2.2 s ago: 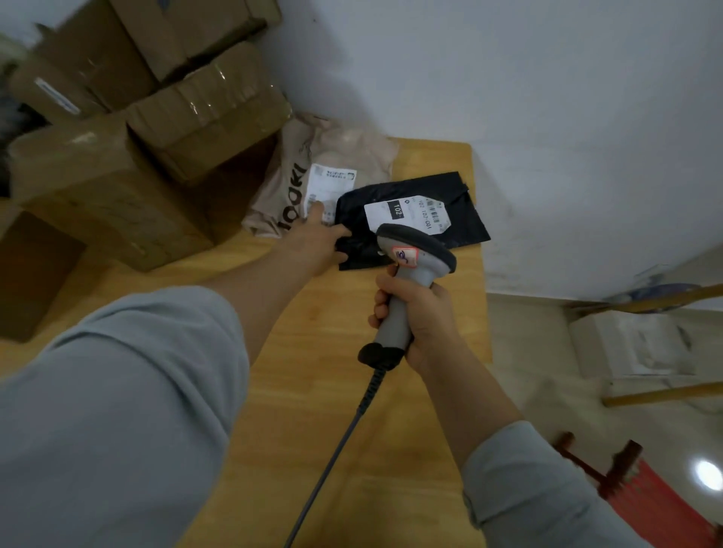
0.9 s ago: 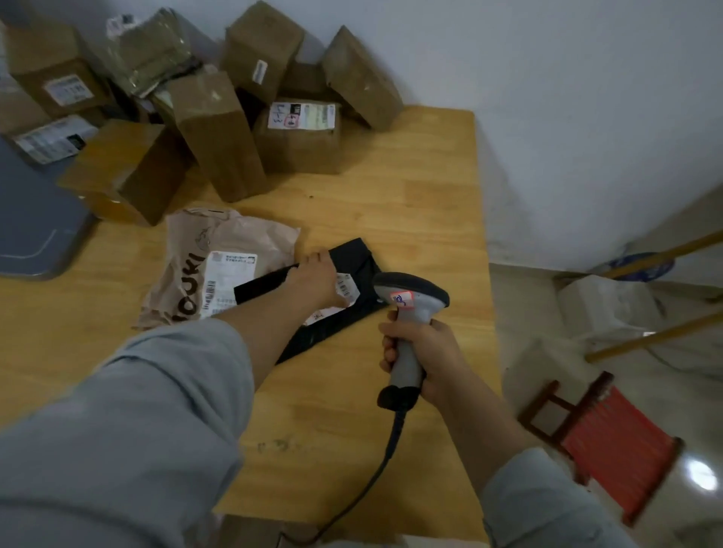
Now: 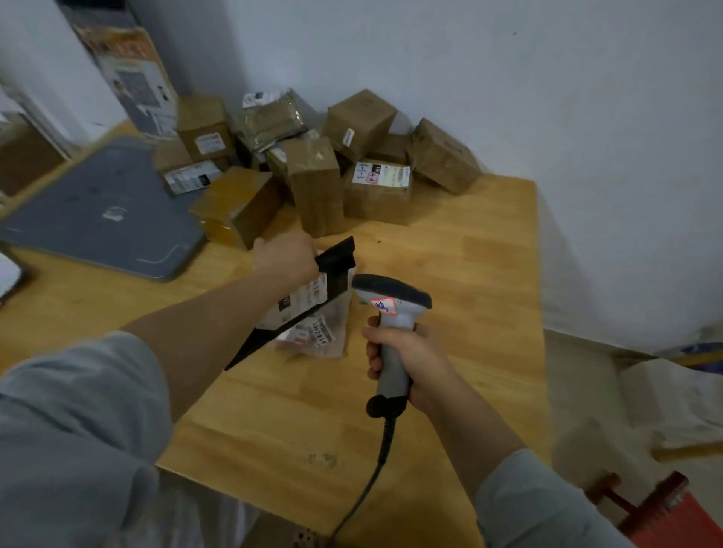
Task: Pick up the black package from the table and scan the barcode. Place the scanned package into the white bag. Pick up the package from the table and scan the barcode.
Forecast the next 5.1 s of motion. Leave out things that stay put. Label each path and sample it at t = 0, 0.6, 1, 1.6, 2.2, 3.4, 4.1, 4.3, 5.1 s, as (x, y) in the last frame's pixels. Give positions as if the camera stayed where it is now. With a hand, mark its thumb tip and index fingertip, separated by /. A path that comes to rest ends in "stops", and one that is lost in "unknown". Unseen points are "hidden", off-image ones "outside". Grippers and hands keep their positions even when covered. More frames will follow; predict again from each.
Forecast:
gray barcode scanner: (393, 337) (304, 313) (267, 315) (204, 335) (48, 448) (307, 358) (355, 352) (350, 351) (329, 361)
black plastic package: (299, 303) (239, 267) (206, 273) (147, 299) outside outside stops
beige printed mailer package: (319, 330) (319, 330) (319, 330) (319, 330) (319, 330) (261, 300) (281, 295) (304, 298) (298, 346)
left hand: (309, 264)/(311, 267) (228, 234)/(221, 230) (188, 239)/(177, 238) (110, 264)/(97, 265) outside (247, 329)/(247, 318) (311, 345)/(304, 310) (278, 345)/(286, 334) (263, 340)/(235, 319)
right hand: (360, 335)/(365, 339) (267, 318)/(275, 318) (230, 321)/(235, 323) (161, 348)/(168, 356) (1, 479)/outside (275, 365)/(280, 369) (329, 355)/(333, 353) (322, 355)/(328, 353) (303, 365)/(307, 369)

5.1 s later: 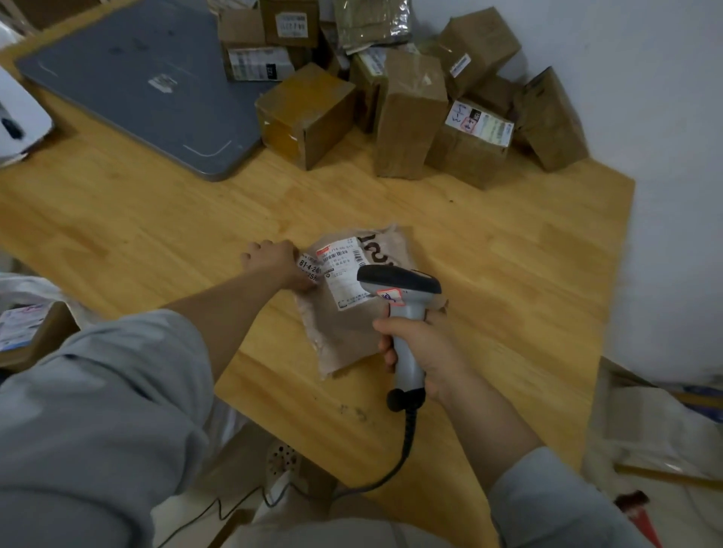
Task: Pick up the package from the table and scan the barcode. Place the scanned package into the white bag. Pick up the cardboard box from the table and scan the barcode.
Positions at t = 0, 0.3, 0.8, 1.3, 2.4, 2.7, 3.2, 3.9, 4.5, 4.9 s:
gray barcode scanner: (404, 328) (412, 327) (399, 301) (391, 304) (161, 347) (66, 385) (128, 333) (460, 194) (489, 214) (449, 269)
beige printed mailer package: (356, 296) (358, 276) (328, 240) (313, 240) outside outside outside hidden hidden hidden
brown cardboard box marked 2-2: (409, 114) (409, 114) (409, 114) (409, 114) (409, 114) (409, 114) (409, 114) (409, 114) (390, 118) (347, 206)
left hand: (313, 277)/(286, 245) (318, 242)/(303, 229) (297, 197)/(288, 187) (279, 195)/(267, 183) outside outside outside (403, 125)/(370, 88) (423, 101)/(358, 64) (349, 207)/(311, 206)
right hand: (373, 323)/(379, 329) (377, 324)/(385, 327) (366, 309)/(373, 317) (358, 314)/(365, 324) (122, 366)/(136, 374) (19, 413)/(32, 408) (86, 350)/(96, 343) (425, 187)/(434, 187) (459, 206)/(470, 206) (416, 264)/(426, 266)

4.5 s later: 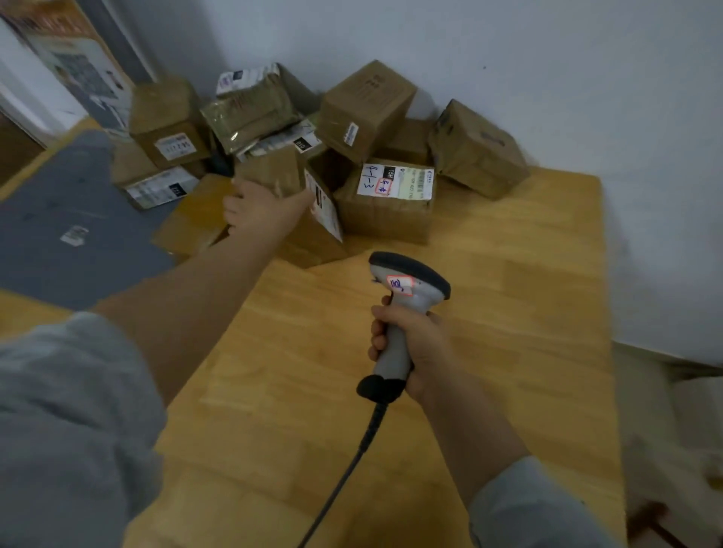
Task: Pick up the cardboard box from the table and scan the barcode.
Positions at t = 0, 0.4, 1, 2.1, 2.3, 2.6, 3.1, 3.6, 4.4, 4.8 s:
gray barcode scanner: (403, 316) (357, 421) (316, 475) (162, 527) (132, 544) outside outside outside outside outside
brown cardboard box marked 2-2: (296, 207) (260, 330) (261, 423) (64, 422) (41, 435) (12, 456) outside outside outside outside
left hand: (309, 193)/(229, 178) (233, 360)/(210, 351) (201, 415)/(192, 400) (54, 462)/(29, 381) (41, 467)/(17, 386) (30, 472)/(2, 393) (19, 476)/outside outside outside outside
right hand: (367, 314)/(376, 315) (316, 423)/(327, 425) (272, 475)/(290, 475) (108, 545)/outside outside outside outside outside outside outside

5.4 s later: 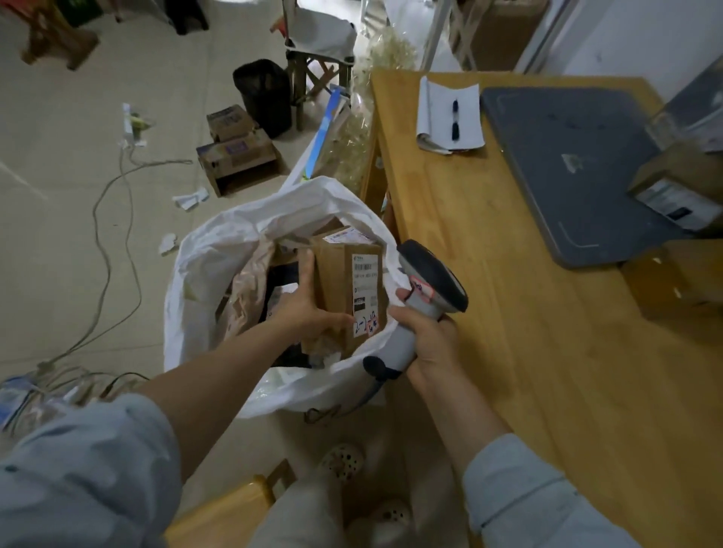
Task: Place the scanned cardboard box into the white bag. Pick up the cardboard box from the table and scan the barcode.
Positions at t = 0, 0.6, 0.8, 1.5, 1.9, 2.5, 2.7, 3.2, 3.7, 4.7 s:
gray barcode scanner: (418, 307) (412, 285) (402, 282) (410, 238) (432, 261) (475, 287) (562, 314) outside outside outside
brown cardboard box marked 2-2: (348, 292) (309, 297) (309, 297) (309, 297) (309, 297) (309, 297) (309, 297) hidden hidden hidden
yellow-taped cardboard box: (676, 278) (676, 278) (676, 278) (676, 278) (676, 278) (676, 278) (676, 278) (676, 278) (669, 269) (619, 342)
large white woven bag: (288, 299) (279, 299) (276, 309) (281, 289) (288, 281) (407, 374) stops
left hand: (352, 317)/(304, 247) (192, 287)/(132, 283) (196, 290)/(182, 300) (180, 233)/(181, 263) (156, 243)/(155, 257) (332, 240)/(313, 195) (445, 248)/(440, 194) outside outside/(713, 252) outside/(677, 298)
right hand: (386, 311)/(401, 299) (384, 290)/(405, 282) (369, 282)/(394, 281) (380, 244)/(396, 233) (407, 266)/(424, 257) (444, 276)/(457, 281) (539, 280)/(529, 299) outside outside outside

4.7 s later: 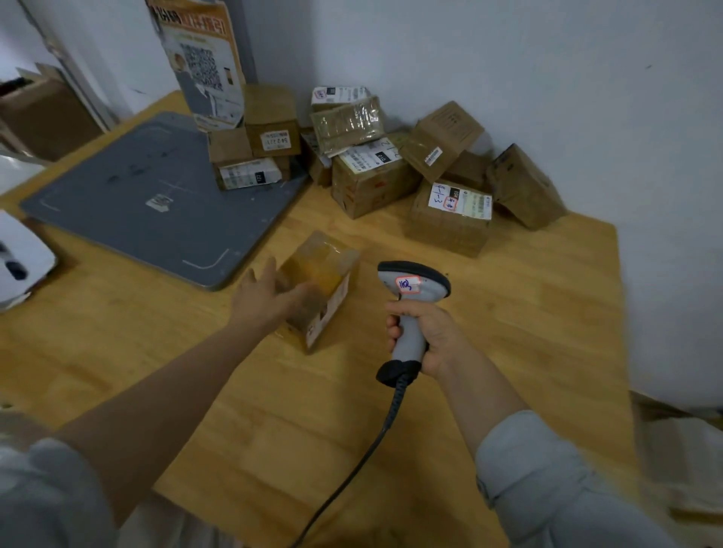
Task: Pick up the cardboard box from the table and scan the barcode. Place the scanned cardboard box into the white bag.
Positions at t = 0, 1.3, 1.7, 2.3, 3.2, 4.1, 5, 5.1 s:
gray barcode scanner: (412, 314) (420, 343) (415, 347) (387, 358) outside (405, 309) (409, 175) (412, 175)
yellow-taped cardboard box: (316, 288) (296, 259) (288, 259) (256, 258) outside hidden hidden hidden
left hand: (315, 282)/(267, 260) (291, 307)/(266, 287) (282, 307)/(257, 290) (246, 310)/(223, 301) outside (289, 282)/(256, 247) (361, 138)/(341, 81) (358, 137)/(346, 87)
right hand: (379, 310)/(389, 314) (376, 348)/(395, 350) (367, 353)/(385, 355) (338, 361)/(352, 364) outside (364, 302)/(374, 307) (380, 169)/(390, 167) (383, 170)/(393, 168)

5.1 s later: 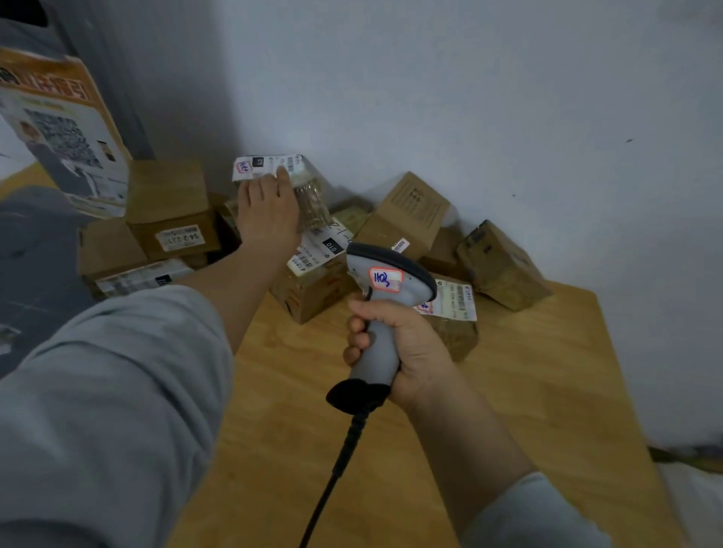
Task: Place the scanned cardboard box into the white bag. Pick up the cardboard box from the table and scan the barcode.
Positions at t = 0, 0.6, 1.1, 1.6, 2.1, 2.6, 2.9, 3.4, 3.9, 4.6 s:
gray barcode scanner: (384, 319) (486, 531) outside hidden hidden hidden hidden hidden hidden outside
flat clear-taped cardboard box: (296, 206) (300, 243) (231, 389) (135, 433) (76, 439) (8, 468) outside hidden hidden hidden
left hand: (297, 228)/(276, 167) (299, 278)/(281, 263) outside outside outside outside unknown
right hand: (338, 311)/(353, 311) outside/(415, 505) outside unknown

